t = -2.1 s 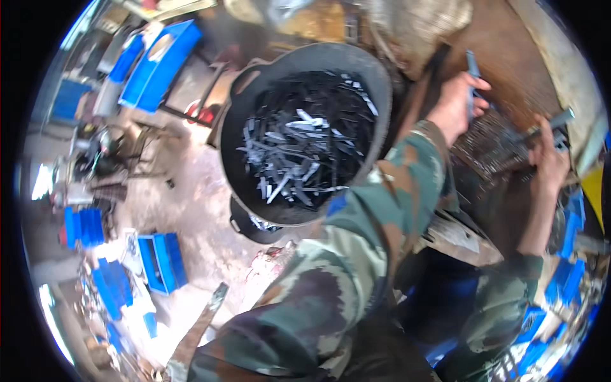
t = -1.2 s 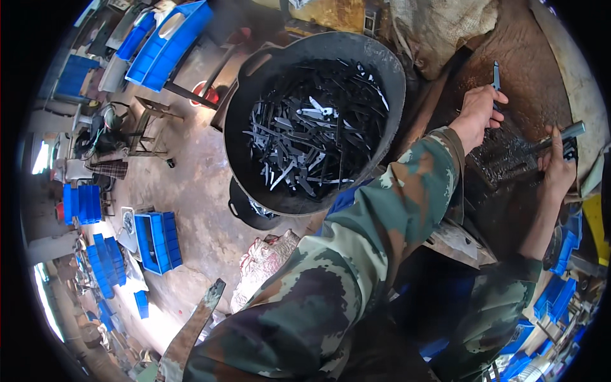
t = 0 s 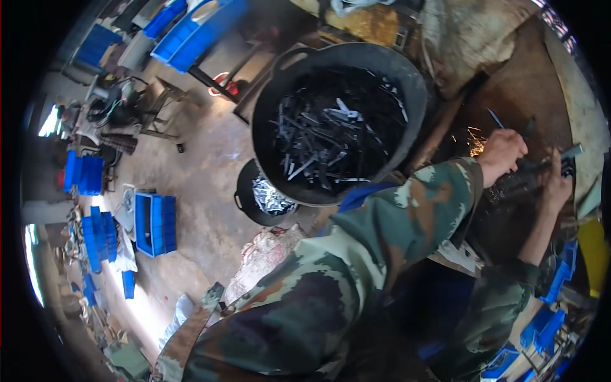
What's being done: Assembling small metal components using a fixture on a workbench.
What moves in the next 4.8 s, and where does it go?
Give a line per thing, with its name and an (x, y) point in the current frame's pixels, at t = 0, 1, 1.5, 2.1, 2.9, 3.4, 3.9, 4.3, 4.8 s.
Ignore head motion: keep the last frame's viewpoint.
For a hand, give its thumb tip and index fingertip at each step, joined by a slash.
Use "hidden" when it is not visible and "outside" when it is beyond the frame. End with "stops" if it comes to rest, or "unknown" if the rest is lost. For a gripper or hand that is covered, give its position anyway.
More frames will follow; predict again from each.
stacked bundle of ground metal blades: (565, 168) (550, 187) (550, 183) (548, 183) (551, 182) (557, 179) (552, 183) stops
flat dark metal blade blank: (498, 122) (370, 101) (387, 101) (419, 103) (529, 131) (525, 129) (513, 113) stops
left hand: (517, 138)/(523, 152) (369, 109)/(358, 104) (348, 105)/(346, 102) (420, 101)/(420, 100) (530, 141)/(524, 151) (519, 141)/(517, 146) (510, 124)/(511, 132) stops

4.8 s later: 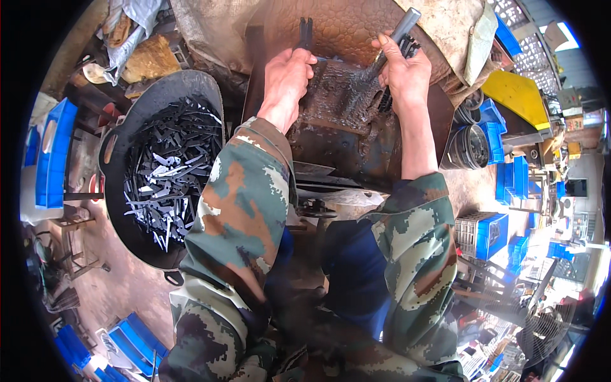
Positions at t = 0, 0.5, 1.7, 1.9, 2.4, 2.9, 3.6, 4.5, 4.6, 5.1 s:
hinged metal fixture with lever handle: (357, 88) (363, 101) (353, 175) (353, 175) (353, 175) (353, 175) (353, 175) (353, 173) (360, 165) (362, 111)
stacked bundle of ground metal blades: (397, 73) (401, 95) (404, 157) (392, 144) (400, 148) (410, 162) (411, 171) (369, 211) (384, 195) (403, 109)
flat dark metal blade blank: (305, 40) (315, 30) (334, 84) (352, 85) (331, 85) (329, 111) hidden hidden (291, 67) (293, 64)
flat metal blade blank: (307, 57) (307, 57) (351, 90) (368, 96) (382, 120) (400, 133) hidden hidden hidden hidden
flat metal blade blank: hidden hidden hidden hidden hidden hidden (347, 122) (327, 112) (327, 102) (349, 73)
left hand: (305, 54)/(314, 61) (318, 45)/(323, 51) (324, 99)/(322, 104) (353, 103)/(354, 110) (321, 93)/(329, 99) (318, 120)/(322, 116) (316, 113)/(323, 109) (295, 79)/(295, 82) (292, 72)/(295, 74) (296, 50)/(304, 52)
right hand: (381, 37)/(384, 37) (386, 61)/(385, 62) (401, 119)/(394, 115) (391, 106)/(384, 103) (396, 112)/(391, 117) (427, 120)/(414, 124) (421, 129)/(410, 139) (353, 216)/(350, 195) (357, 199)/(362, 179) (380, 72)/(385, 76)

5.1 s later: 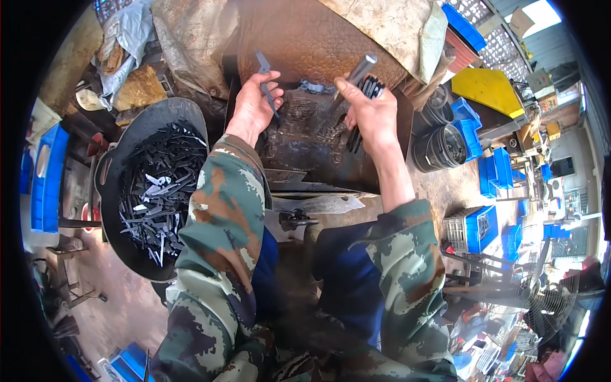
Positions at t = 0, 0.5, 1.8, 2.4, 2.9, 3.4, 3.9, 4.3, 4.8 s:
hinged metal fixture with lever handle: (327, 119) (323, 102) (321, 103) (320, 99) (318, 102) (324, 101) stops
stacked bundle of ground metal blades: (363, 113) (361, 88) stops
flat dark metal blade blank: (266, 86) (275, 77) (278, 80) (278, 75) (273, 81) stops
left hand: (268, 73)/(275, 75) (275, 70)/(285, 70) (275, 71)/(287, 71) (277, 71)/(287, 71) (274, 73)/(285, 73) (273, 74)/(281, 73) (272, 75)/(278, 75) (274, 75)/(281, 74) (278, 76)/(285, 77)
right hand: (339, 83)/(345, 86) (344, 58)/(345, 61) (346, 54)/(343, 56) (346, 52)/(344, 57) (342, 54)/(339, 60) stops

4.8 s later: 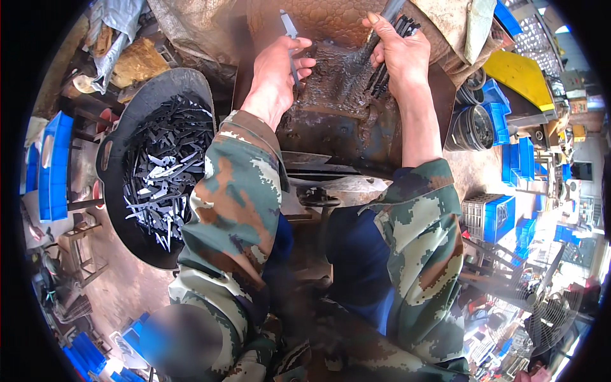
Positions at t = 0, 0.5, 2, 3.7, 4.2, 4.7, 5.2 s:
stacked bundle of ground metal blades: (391, 57) (387, 75) (464, 166) (404, 364) (408, 358) (404, 312) (394, 304)
flat dark metal blade blank: (290, 48) (325, 39) hidden hidden hidden (381, 67) (384, 66)
left hand: (295, 40)/(305, 41) (329, 52)/(337, 54) (481, 132)/(475, 121) (394, 83)/(394, 86) (375, 62)/(379, 65) (378, 71)/(380, 74) (380, 71)/(382, 73)
right hand: (371, 19)/(368, 26) (400, 27)/(400, 31) (457, 205)/(449, 208) (398, 370)/(395, 372) (403, 363)/(394, 361) (406, 310)/(397, 309) (393, 308)/(403, 301)

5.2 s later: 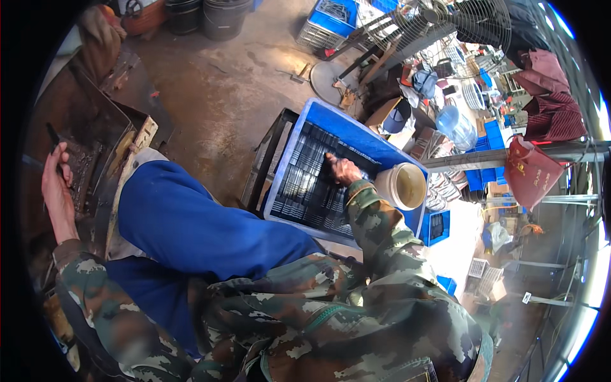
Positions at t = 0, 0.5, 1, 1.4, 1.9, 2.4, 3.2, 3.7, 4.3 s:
hinged metal fixture with lever handle: (78, 174) (78, 174) (71, 154) (71, 159) (71, 169) (103, 197) (86, 214) stops
flat dark metal blade blank: (56, 145) hidden hidden hidden hidden (62, 201) (47, 194) (76, 191) (75, 193)
flat metal blade blank: hidden hidden hidden hidden (40, 191) (45, 185) (55, 175) (68, 171) (77, 152)
left hand: (57, 151)/(63, 143) (38, 185)/(41, 178) (36, 221)/(37, 213) unknown
right hand: (331, 167)/(330, 153) (293, 106)/(298, 113) unknown

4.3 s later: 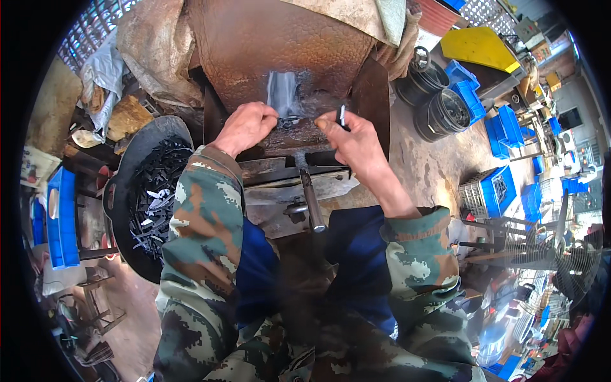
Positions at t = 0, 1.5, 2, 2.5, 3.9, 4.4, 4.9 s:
hinged metal fixture with lever handle: (300, 159) (286, 99) hidden hidden (302, 90) (300, 89) (295, 88)
flat dark metal blade blank: (286, 118) hidden hidden hidden (252, 75) stops
flat metal blade blank: (342, 118) hidden hidden hidden (325, 34) (322, 36) (318, 34)
dark metal blade blank: hidden hidden hidden hidden (138, 202) (152, 230) (153, 205)
left hand: (270, 121)/(273, 115) (206, 84)/(227, 84) unknown
right hand: (324, 125)/(320, 129) (278, 53)/(284, 56) unknown

